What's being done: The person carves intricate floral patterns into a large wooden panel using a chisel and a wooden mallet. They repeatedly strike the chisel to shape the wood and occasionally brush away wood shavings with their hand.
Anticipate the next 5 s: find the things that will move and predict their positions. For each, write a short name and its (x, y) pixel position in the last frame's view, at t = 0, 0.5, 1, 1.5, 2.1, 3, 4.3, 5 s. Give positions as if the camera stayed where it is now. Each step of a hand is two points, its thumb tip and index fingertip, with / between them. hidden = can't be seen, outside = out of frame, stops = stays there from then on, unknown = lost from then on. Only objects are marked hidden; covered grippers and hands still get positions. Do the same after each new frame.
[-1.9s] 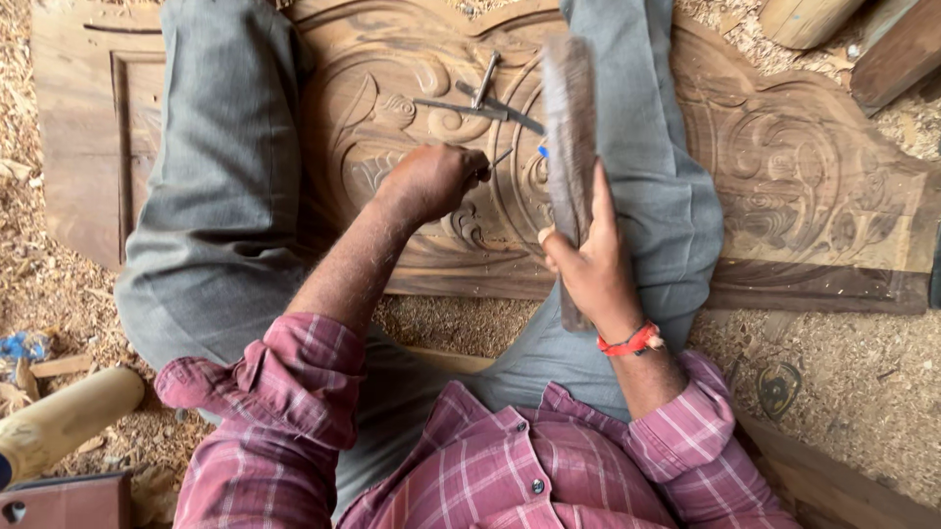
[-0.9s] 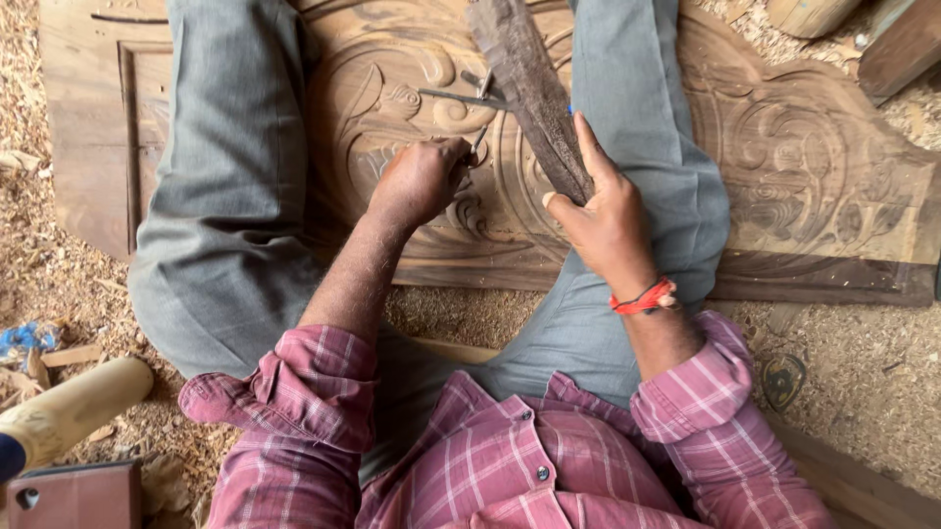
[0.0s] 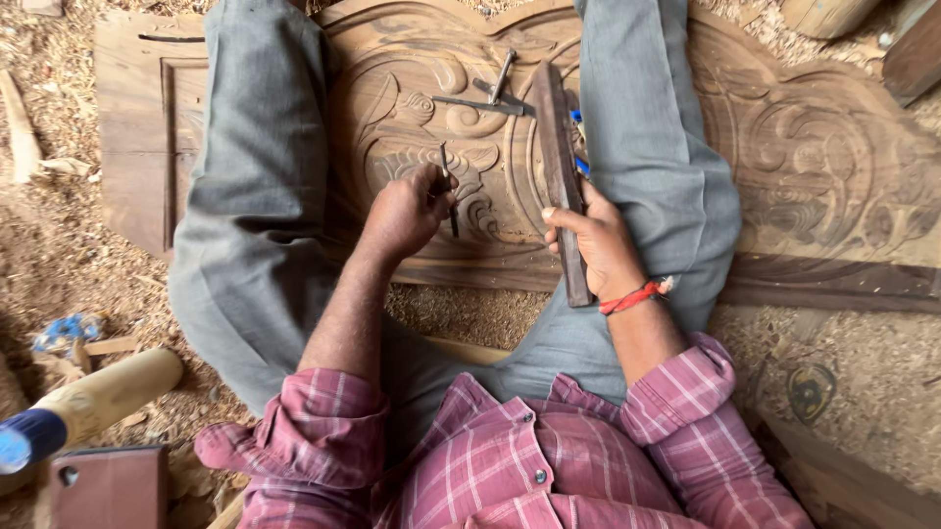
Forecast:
dark wooden stick mallet: (562, 182) (585, 147) (573, 143) (606, 105) (601, 109) (548, 115) (585, 172) (705, 245)
thin metal carving chisel: (448, 190) (450, 198) (372, 183) (381, 303) (408, 249) (427, 141) (371, 162) (425, 193)
left hand: (453, 194)/(445, 183) (452, 191)/(444, 182) (383, 185)/(383, 185) (401, 288)/(404, 284) (405, 249)/(414, 254) (441, 166)/(437, 155) (381, 164)/(365, 145) (447, 212)/(426, 194)
right hand: (549, 213)/(551, 182) (558, 183)/(560, 169) (562, 193)/(561, 182) (570, 161)/(570, 140) (561, 171)/(565, 145) (543, 163)/(539, 150) (568, 203)/(570, 178) (675, 283)/(676, 251)

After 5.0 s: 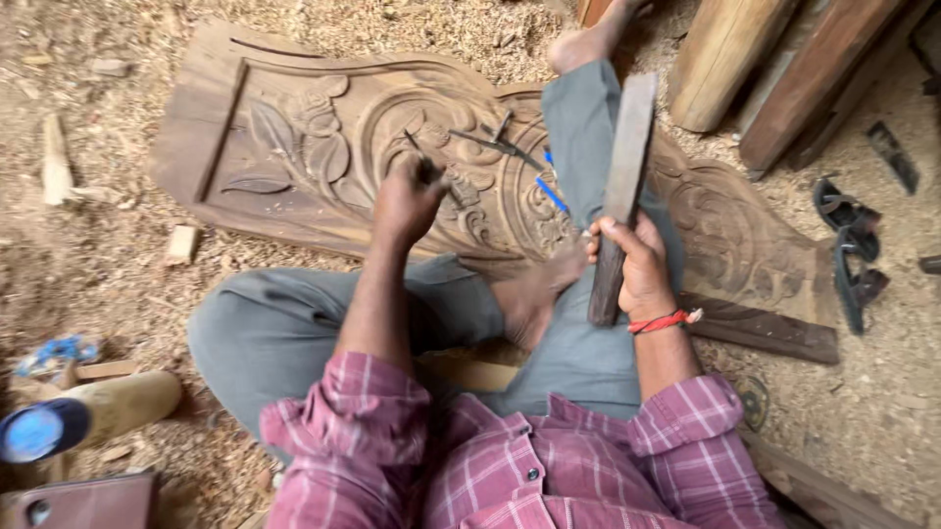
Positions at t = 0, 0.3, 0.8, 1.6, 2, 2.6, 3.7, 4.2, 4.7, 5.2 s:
dark wooden stick mallet: (622, 198) (565, 199) (522, 162) (535, 165) (612, 134) (922, 180) hidden hidden hidden hidden
thin metal carving chisel: (431, 166) (424, 178) (422, 156) (390, 148) (243, 205) hidden hidden hidden hidden hidden
left hand: (446, 181)/(431, 170) (431, 182)/(422, 177) (428, 164)/(421, 157) (398, 153)/(390, 146) (246, 204)/(236, 187) (295, 280)/(292, 283) (346, 288)/(336, 284) (354, 280)/(351, 278) (341, 283)/(349, 282) (318, 285)/(336, 280)
right hand: (605, 222)/(604, 208) (554, 219)/(555, 211) (512, 187)/(515, 164) (525, 185)/(529, 171) (594, 164)/(592, 157) (864, 200)/(874, 200) (639, 7)/(638, 36) (623, 13)/(628, 42) (670, 55)/(646, 84) (716, 117)/(683, 122)

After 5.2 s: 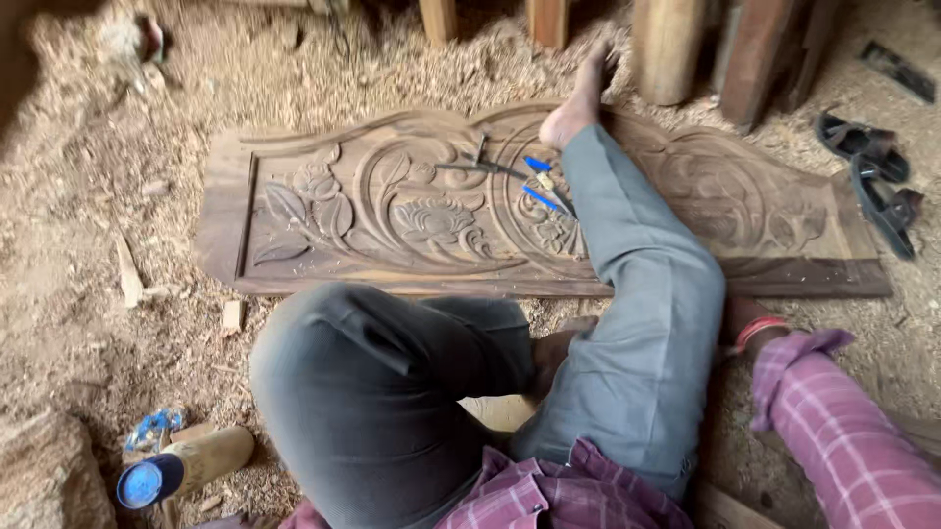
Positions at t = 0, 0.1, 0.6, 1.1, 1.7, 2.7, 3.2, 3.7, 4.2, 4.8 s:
dark wooden stick mallet: hidden hidden hidden hidden hidden hidden (628, 182) (467, 191) stops
thin metal carving chisel: hidden hidden (278, 346) (287, 329) (295, 280) (439, 225) (455, 227) (451, 218) (450, 220) (445, 225)
left hand: (348, 325)/(363, 317) (334, 325)/(350, 317) (304, 337)/(302, 319) (283, 316)/(302, 310) (290, 277)/(309, 281) (444, 229)/(443, 222) (454, 226)/(452, 222) (451, 226)/(447, 220) (447, 228)/(445, 225) (448, 230)/(440, 227)
right hand: (657, 80)/(635, 93) (687, 151)/(685, 154) (568, 245)/(574, 244) (634, 246)/(618, 237) (670, 309)/(678, 308) (700, 342)/(716, 350) (616, 211)/(626, 188) (483, 215)/(473, 165) (482, 211)/(470, 162) (481, 206)/(453, 165)

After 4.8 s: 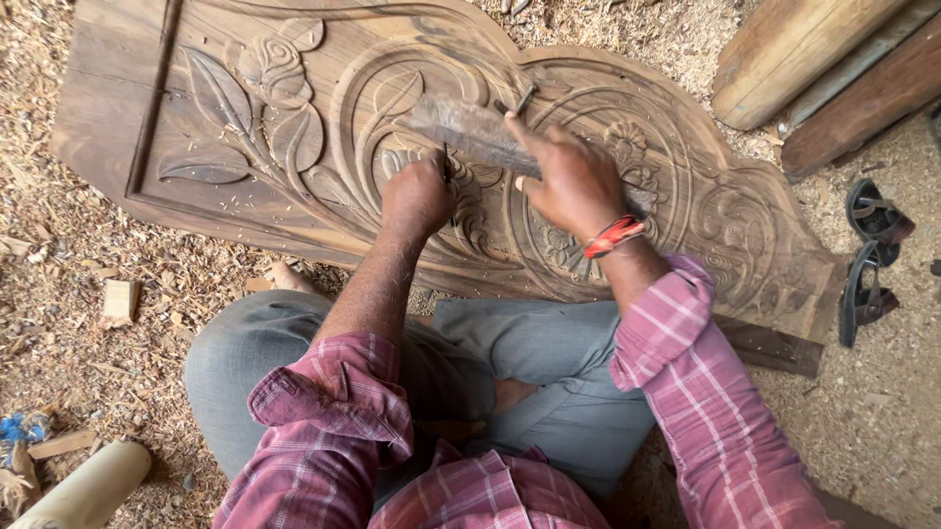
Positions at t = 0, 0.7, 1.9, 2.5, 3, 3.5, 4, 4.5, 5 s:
dark wooden stick mallet: (515, 147) (547, 175) (528, 166) (525, 152) (524, 155) (508, 135) (528, 158) (503, 137) (520, 157)
left hand: (448, 179)/(436, 167) (458, 180)/(456, 171) (456, 185)/(446, 174) (458, 184)/(443, 178) (450, 188)/(443, 179) (446, 191)/(442, 180) (441, 193)/(438, 181) (443, 192)/(436, 180) (440, 197)/(429, 175)
right hand: (524, 183)/(510, 105) (541, 221)/(566, 159) (524, 188)/(527, 118) (520, 179)/(520, 107) (522, 182)/(512, 112) (513, 174)/(505, 101) (523, 180)/(503, 115) (514, 177)/(503, 103) (517, 183)/(498, 117)

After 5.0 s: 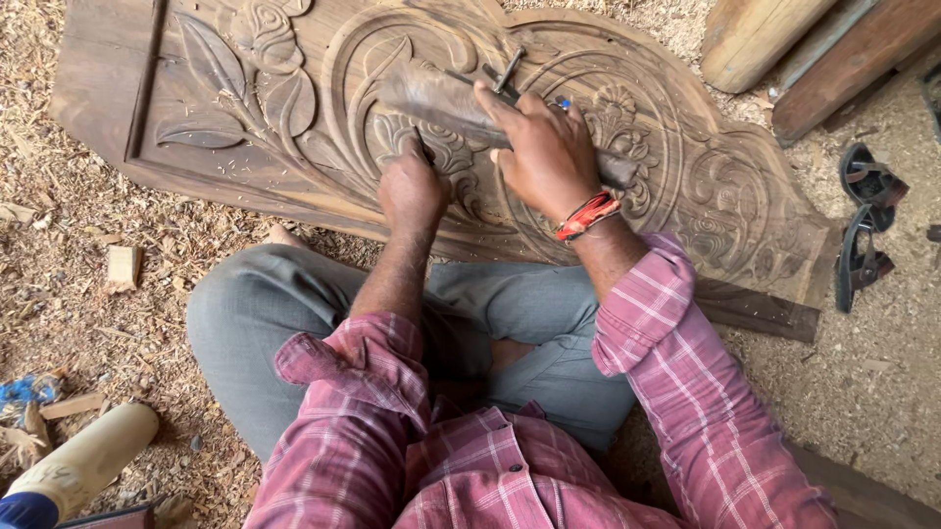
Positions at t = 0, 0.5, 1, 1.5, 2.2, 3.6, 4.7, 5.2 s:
dark wooden stick mallet: (503, 126) (483, 115) (504, 127) (502, 144) (494, 134) (481, 140) (474, 137) (457, 131)
thin metal carving chisel: (421, 150) (423, 168) (431, 161) (427, 160) (421, 157) (418, 172) stops
left hand: (426, 175)/(414, 152) (432, 157)/(423, 150) (427, 165)/(421, 151) (428, 167)/(417, 155) (416, 170)/(405, 148) (431, 182)/(405, 168) (428, 186)/(400, 173) (433, 187)/(401, 177)
right hand: (501, 154)/(478, 85) (490, 160)/(493, 80) (513, 173)/(526, 103) (497, 164)/(486, 90) (487, 151)/(459, 85) (477, 153)/(437, 104) (471, 154)/(427, 104) (460, 153)/(421, 97)

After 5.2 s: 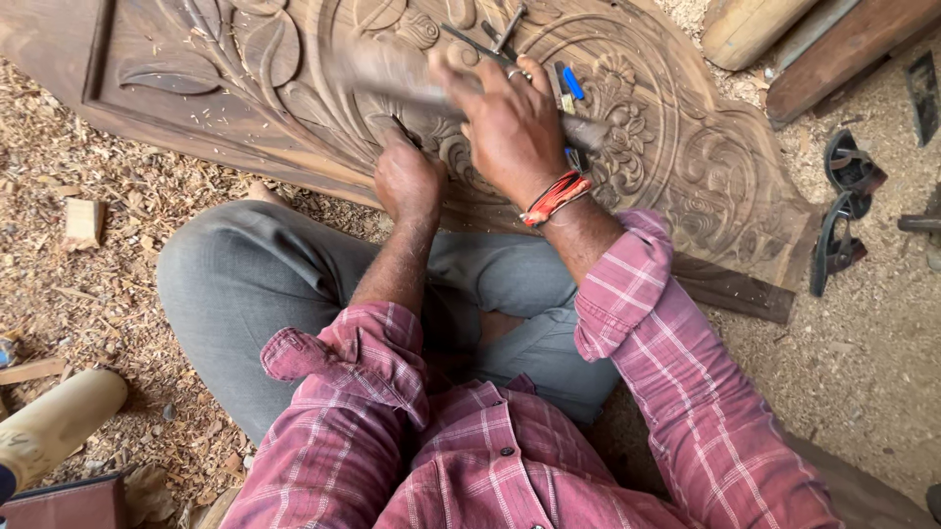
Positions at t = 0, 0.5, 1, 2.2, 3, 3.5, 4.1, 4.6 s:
dark wooden stick mallet: (468, 98) (478, 108) (504, 127) (552, 135) (531, 108) (544, 112) (559, 107) (545, 97)
thin metal carving chisel: (410, 140) (404, 145) (404, 141) (467, 97) (458, 93) (458, 85) stops
left hand: (433, 157)/(400, 144) (431, 154)/(385, 140) (415, 148)/(402, 136) (458, 98)/(462, 93) (461, 103)/(453, 89) (449, 94)/(445, 86) (434, 91)/(442, 85) (432, 97)/(435, 85)
right hand: (469, 123)/(432, 56) (489, 129)/(444, 80) (510, 175)/(518, 113) (529, 163)/(551, 130) (518, 154)/(567, 94) (526, 139)/(568, 84) (543, 129)/(572, 70) (542, 128)/(557, 63)

